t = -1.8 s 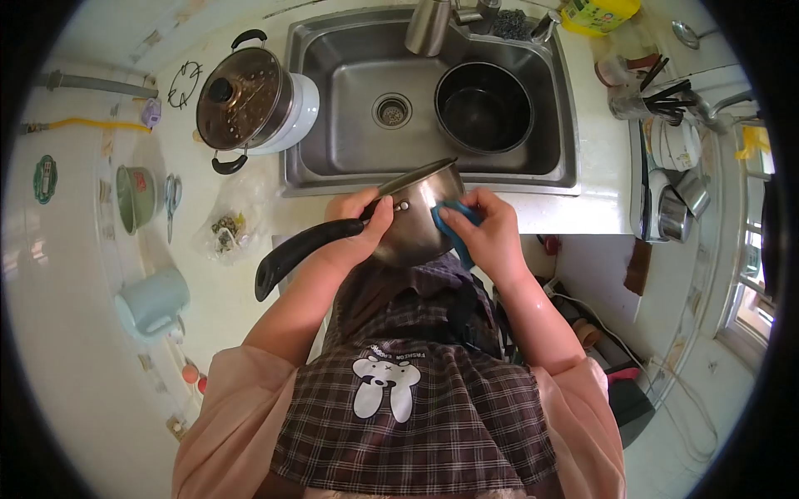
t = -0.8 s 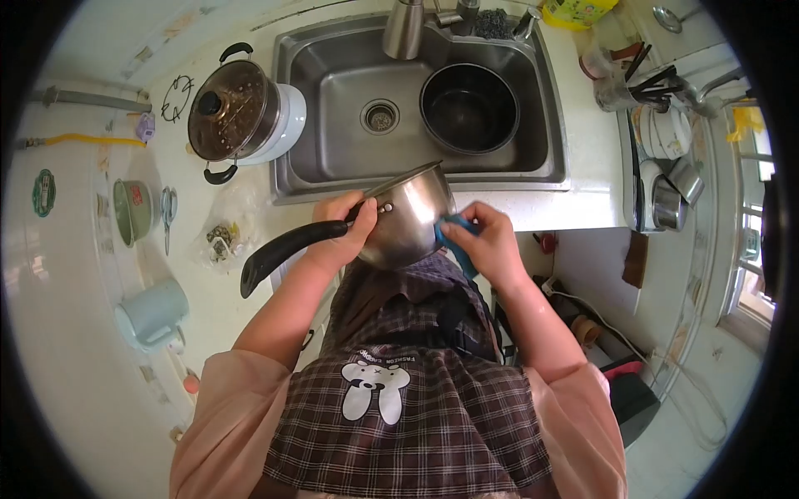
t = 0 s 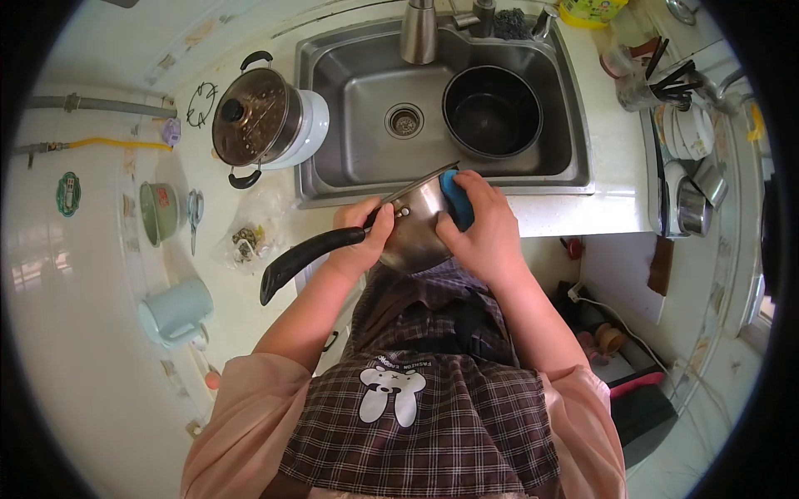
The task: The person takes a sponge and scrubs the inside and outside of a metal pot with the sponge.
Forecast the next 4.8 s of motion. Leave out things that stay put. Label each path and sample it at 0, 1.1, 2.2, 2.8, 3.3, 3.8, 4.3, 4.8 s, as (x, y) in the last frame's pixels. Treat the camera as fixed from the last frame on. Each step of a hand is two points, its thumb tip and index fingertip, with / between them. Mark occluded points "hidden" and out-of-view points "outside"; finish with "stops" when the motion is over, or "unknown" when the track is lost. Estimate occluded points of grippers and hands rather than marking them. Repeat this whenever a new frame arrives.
steel saucepan with black handle: (415, 222) (421, 222) (421, 220) (425, 222) (429, 219) (427, 226) stops
blue sponge: (456, 198) (459, 188) (462, 182) (474, 177) (464, 202) (452, 232) (422, 235) (447, 244)
left hand: (393, 207)/(379, 222) (389, 208)/(387, 214) (387, 209)/(380, 218) (380, 212)/(372, 221) (388, 210)/(384, 217) (413, 202)/(400, 213) (415, 203)/(408, 209) (420, 200)/(414, 204)
right hand: (458, 216)/(461, 180) (466, 218)/(458, 185) (471, 210)/(465, 189) (484, 192)/(477, 176) (479, 224)/(469, 209) (456, 267)/(441, 238) (423, 264)/(403, 243) (448, 276)/(431, 252)

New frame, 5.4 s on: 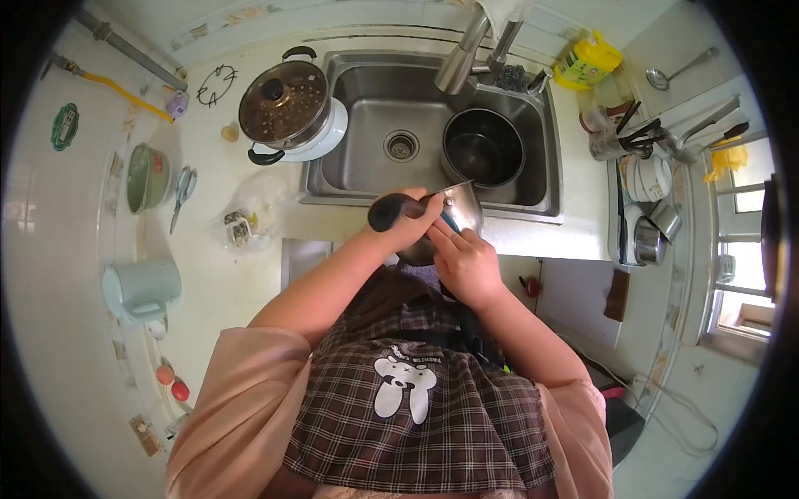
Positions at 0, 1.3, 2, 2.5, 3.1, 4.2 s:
steel saucepan with black handle: (439, 222) (443, 226) (448, 230) (452, 226) (451, 225) (457, 228)
blue sponge: (449, 222) (480, 201) (497, 213) (473, 226) (477, 226) (486, 221)
left hand: (443, 197)/(428, 208) (452, 198)/(432, 207) (440, 213)/(436, 215) (451, 199)/(452, 221) (459, 195)/(451, 223) (460, 196)/(451, 207)
right hand: (444, 252)/(435, 230) (473, 228)/(470, 203) (494, 221)/(498, 197) (488, 257)/(476, 224) (482, 257)/(472, 228) (488, 249)/(481, 224)

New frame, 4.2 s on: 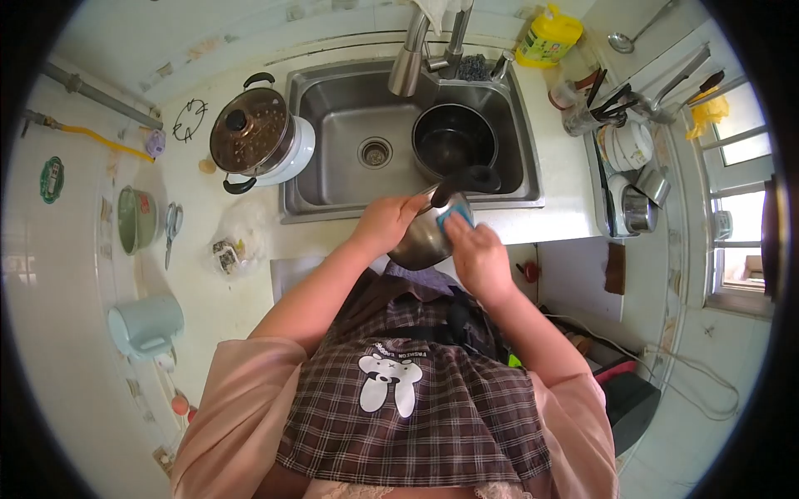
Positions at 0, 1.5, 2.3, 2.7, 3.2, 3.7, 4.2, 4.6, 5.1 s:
steel saucepan with black handle: (427, 228) (417, 219) (408, 224) (402, 227) (402, 227) (404, 226) (409, 225) (410, 225) (405, 229)
blue sponge: (454, 217) (481, 187) (447, 200) (430, 217) (429, 198) (432, 213) (432, 237) (431, 239) (426, 206)
left hand: (424, 197)/(419, 208) (446, 165)/(426, 186) (406, 186)/(400, 197) (405, 193)/(397, 200) (408, 190)/(398, 201) (416, 187)/(404, 200) (417, 186)/(406, 200) stops
right hand: (461, 244)/(449, 222) (463, 170)/(465, 181) (456, 205)/(452, 202) (446, 248)/(428, 225) (444, 230)/(428, 198) (443, 246)/(426, 220) (439, 269)/(422, 244) (439, 271)/(421, 245) (423, 239)/(406, 214)

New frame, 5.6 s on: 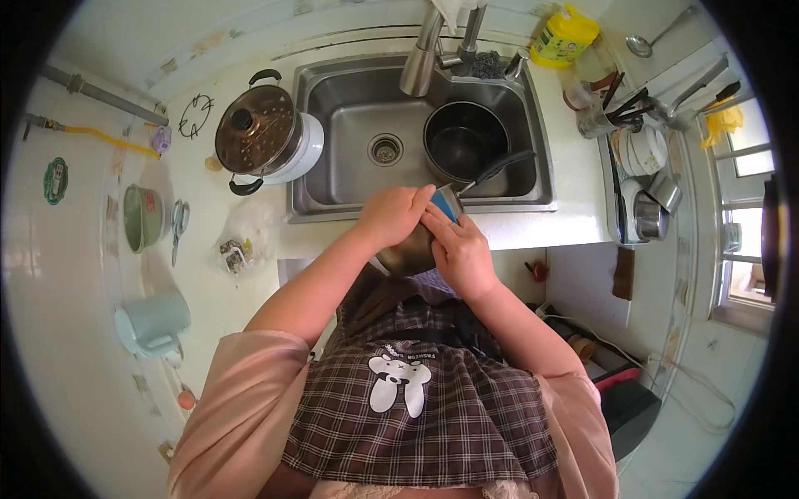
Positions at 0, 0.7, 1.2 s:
blue sponge: (443, 205) (473, 216) (441, 215)
right hand: (442, 240)/(425, 213) (464, 241)/(465, 214) (436, 249)/(425, 227)

